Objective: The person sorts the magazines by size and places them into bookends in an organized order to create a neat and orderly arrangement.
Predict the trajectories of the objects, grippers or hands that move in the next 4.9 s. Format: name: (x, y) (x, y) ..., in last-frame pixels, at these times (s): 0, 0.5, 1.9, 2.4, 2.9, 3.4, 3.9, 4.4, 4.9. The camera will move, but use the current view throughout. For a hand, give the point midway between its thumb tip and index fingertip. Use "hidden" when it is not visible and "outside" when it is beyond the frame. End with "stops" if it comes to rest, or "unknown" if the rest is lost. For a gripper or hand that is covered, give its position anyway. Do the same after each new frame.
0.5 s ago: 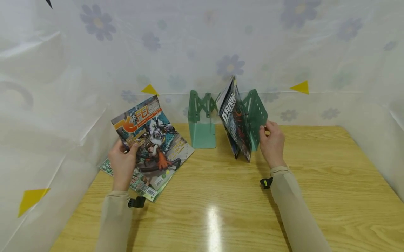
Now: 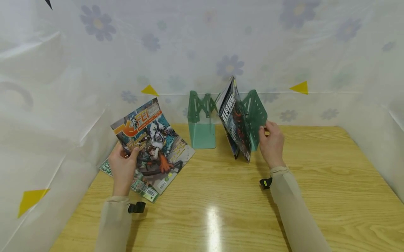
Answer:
magazine with orange title and cartoon cover: (153, 144) (154, 145) (160, 149) (163, 151) (169, 152) (173, 152) (175, 148) (179, 145) (181, 143)
left hand: (137, 143) (139, 147) (146, 157) (152, 161) (159, 166) (163, 167) (166, 164) (170, 162) (172, 160)

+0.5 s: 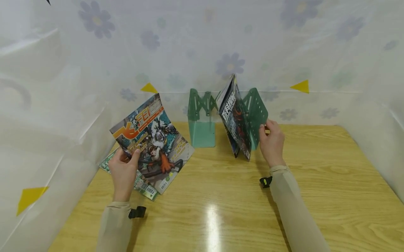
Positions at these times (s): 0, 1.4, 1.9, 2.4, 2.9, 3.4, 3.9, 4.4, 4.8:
magazine with orange title and cartoon cover: (153, 143) (159, 147) (163, 149) (169, 150) (173, 150) (175, 147) (179, 143) (181, 141) (184, 139)
left hand: (138, 145) (146, 155) (152, 159) (159, 165) (163, 165) (166, 162) (170, 160) (171, 158) (174, 155)

